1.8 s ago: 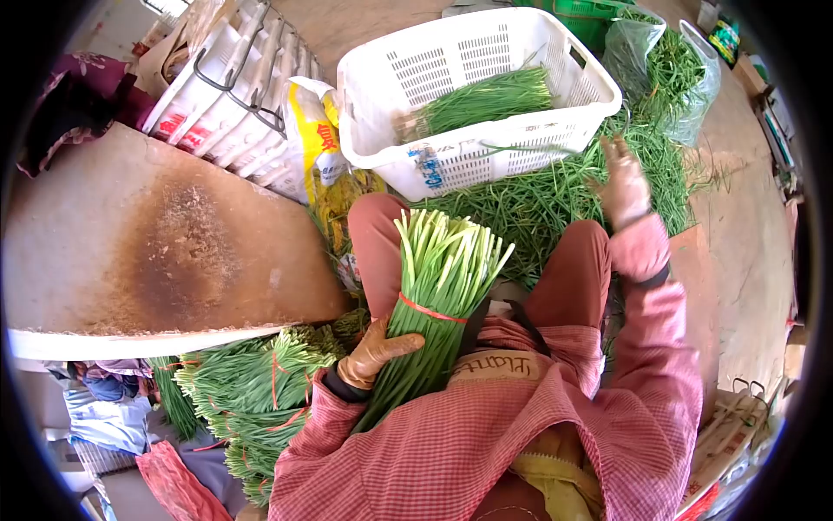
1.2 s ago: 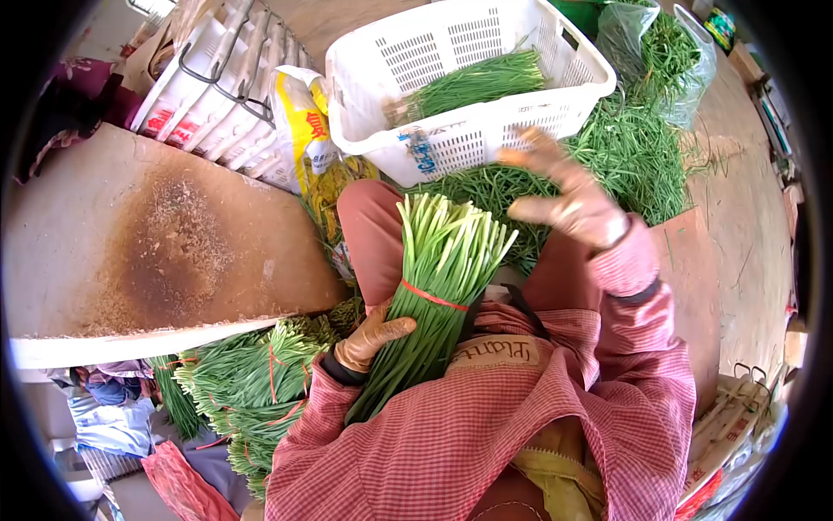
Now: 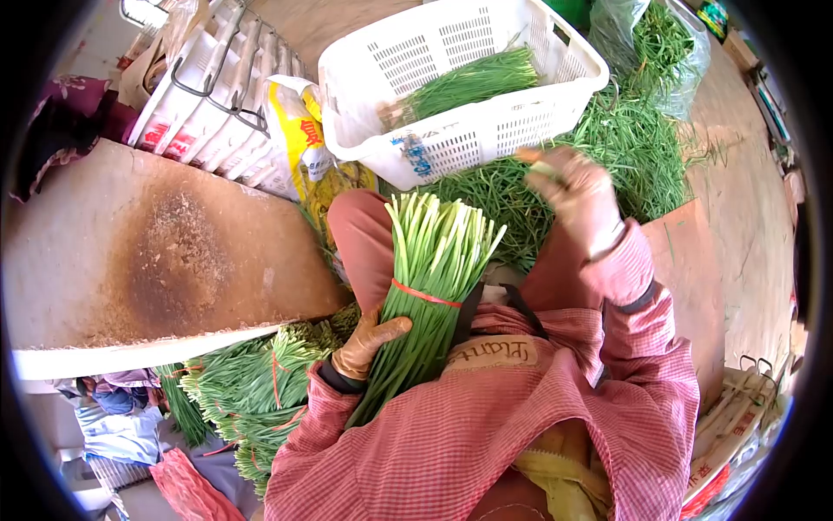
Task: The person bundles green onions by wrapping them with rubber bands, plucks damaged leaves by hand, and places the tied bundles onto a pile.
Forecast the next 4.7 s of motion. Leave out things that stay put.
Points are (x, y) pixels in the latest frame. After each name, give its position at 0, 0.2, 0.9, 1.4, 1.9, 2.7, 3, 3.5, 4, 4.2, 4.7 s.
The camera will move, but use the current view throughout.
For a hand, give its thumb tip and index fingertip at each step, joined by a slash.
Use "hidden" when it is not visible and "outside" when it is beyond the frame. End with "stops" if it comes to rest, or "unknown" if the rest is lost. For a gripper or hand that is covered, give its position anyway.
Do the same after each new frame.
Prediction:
green onion bundle tied with red band: (426, 294) (428, 296) (427, 291) (431, 291) (423, 288) (384, 274) (409, 222) (402, 203) (402, 241) (314, 350) (208, 446)
left hand: (407, 321)/(419, 297) (411, 326)/(420, 296) (400, 311)/(423, 291) (402, 310)/(425, 290) (400, 306)/(422, 291) (374, 302)/(382, 275) (430, 276)/(361, 218) (376, 408)/(360, 357) (340, 255)/(380, 218) (267, 379)/(273, 341) (207, 471)/(203, 453)
right hand: (534, 177)/(527, 163) (453, 263)/(447, 243) (461, 252)/(448, 244) (478, 216)/(472, 209) (446, 286)/(431, 275) (530, 193)/(532, 166) (426, 239)/(406, 204) (445, 191)/(419, 176) (422, 260)/(392, 184) (398, 261)/(370, 192) (382, 269)/(360, 240)

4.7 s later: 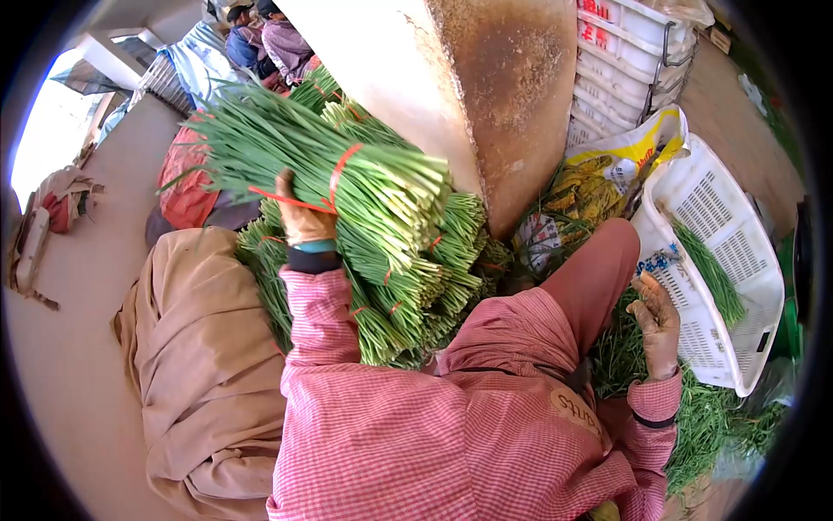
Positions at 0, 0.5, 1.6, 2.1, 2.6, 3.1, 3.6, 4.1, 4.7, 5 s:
green onion bundle tied with red band: (332, 169) (482, 164) stops
loose bunch of green onions: hidden hidden hidden hidden hidden hidden hidden hidden (720, 292) (692, 286)
white plastic basket: (709, 267) (709, 267) (709, 267) (709, 267) (709, 267) (709, 267) (709, 267) (702, 277) (717, 304) (718, 311)
left hand: (298, 179)/(312, 164) (406, 194)/(409, 192) unknown
right hand: (637, 304)/(647, 275) (702, 324)/(706, 306) unknown

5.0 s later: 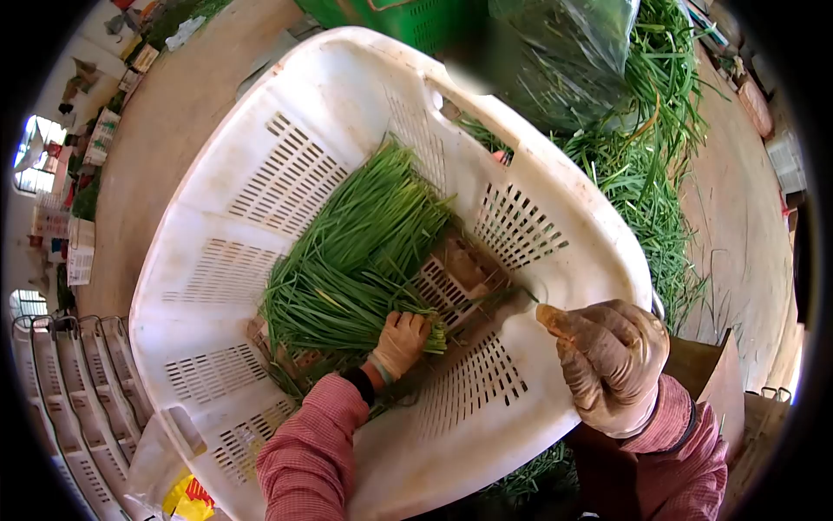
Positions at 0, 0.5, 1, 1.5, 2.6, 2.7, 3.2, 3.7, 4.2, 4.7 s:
loose bunch of green onions: (351, 315) (350, 323) (174, 452) hidden hidden outside outside outside hidden hidden
white plastic basket: (391, 280) (366, 307) (306, 357) (304, 369) stops
left hand: (414, 330)/(424, 313) (421, 326)/(436, 301) (86, 402)/(56, 323) unknown

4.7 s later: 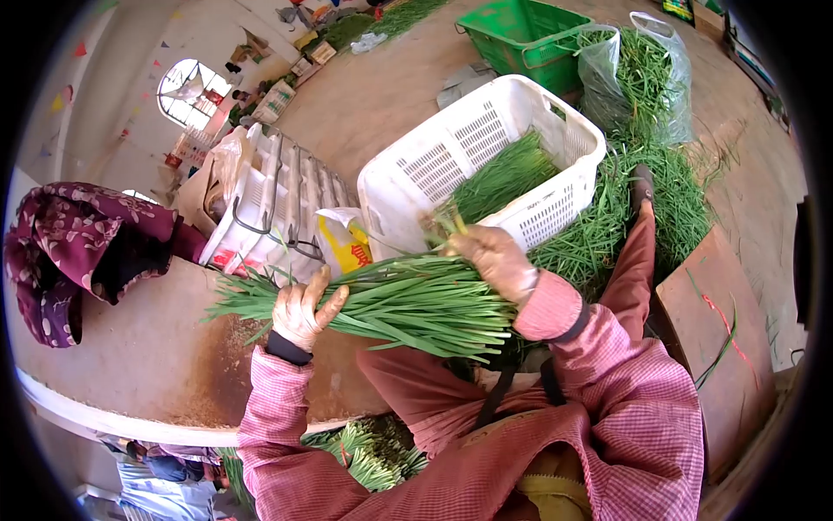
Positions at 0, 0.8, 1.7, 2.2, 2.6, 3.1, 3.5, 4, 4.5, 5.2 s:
loose bunch of green onions: (391, 302) (389, 343) (423, 377) (422, 374) (380, 355) (398, 361) (423, 360) (409, 361) (418, 362) (427, 369)
left hand: (317, 295)/(346, 284) (314, 325)/(333, 317) (396, 445)/(406, 425) (427, 436)/(429, 417) (384, 407)/(377, 384) (356, 366)/(358, 354) (383, 391)/(376, 365) (380, 423)/(387, 398) (389, 417)/(393, 397) (433, 433)/(436, 422)
right hand: (454, 240)/(447, 245) (542, 293)/(531, 301) (557, 247)/(564, 271) (553, 248)/(537, 259) (534, 384)/(535, 394) (460, 349)/(452, 331) (471, 352)/(461, 330) (558, 258)/(548, 264) (519, 273)/(514, 277) (502, 329)/(499, 353)

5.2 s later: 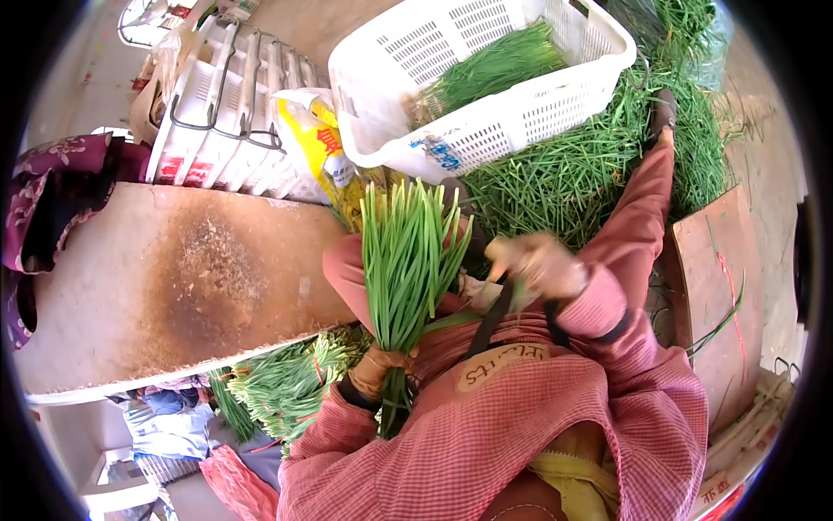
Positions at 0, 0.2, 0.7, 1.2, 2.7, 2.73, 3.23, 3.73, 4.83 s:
loose bunch of green onions: (404, 280) (401, 272) (385, 259) (436, 227) (466, 280) (466, 282) (457, 285) (466, 292) (477, 297)
left hand: (409, 361)/(413, 346) (409, 359)/(414, 345) (378, 341)/(383, 331) (398, 309)/(399, 263) (472, 328)/(464, 299) (472, 328)/(462, 299) (458, 330)/(464, 305) (446, 339)/(464, 305) (462, 347)/(476, 309)
right hand: (502, 241)/(495, 272) (438, 295)/(445, 323) (556, 219)/(568, 193) (492, 170)/(450, 162) (496, 208)/(508, 185) (496, 207)/(505, 191) (524, 316)/(527, 266) (564, 271)/(544, 259) (558, 113)/(569, 98)

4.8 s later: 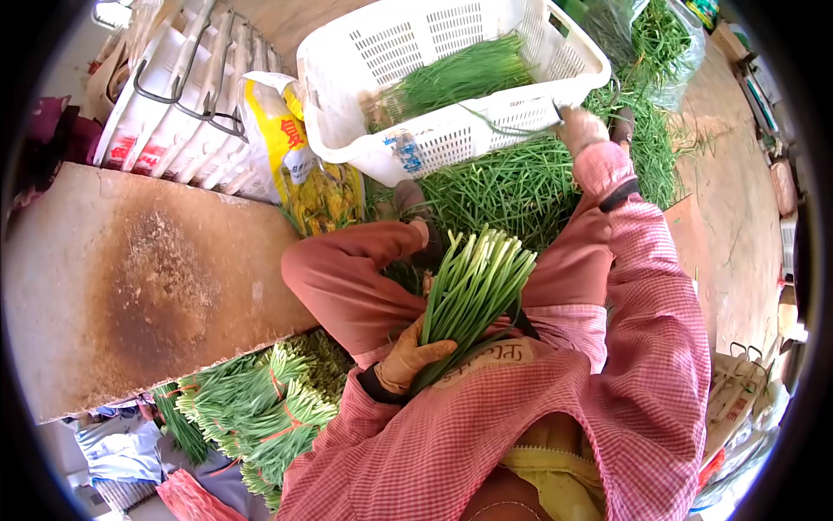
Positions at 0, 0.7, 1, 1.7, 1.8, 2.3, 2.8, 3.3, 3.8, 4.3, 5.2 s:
loose bunch of green onions: (466, 297) (462, 297) (443, 286) (469, 293) (486, 276) (484, 264) (244, 241) (310, 244) (423, 222) (439, 225) (508, 228)
left hand: (456, 349)/(462, 309) (450, 354)/(461, 313) (420, 343)/(440, 307) (441, 356)/(454, 318) (386, 344)/(401, 299) (495, 284)/(514, 248) (223, 253)/(226, 217) (302, 268)/(276, 223) (343, 174)/(323, 150) (396, 219)/(379, 191) (378, 152)/(371, 148)
right hand: (542, 123)/(552, 109) (539, 158)/(540, 144) (559, 267)/(540, 232) (492, 211)/(490, 193) (534, 167)/(534, 148) (422, 175)/(434, 103) (282, 265)/(247, 186) (314, 288)/(298, 245) (411, 262)/(401, 222) (426, 261)/(420, 221) (515, 279)/(493, 248)

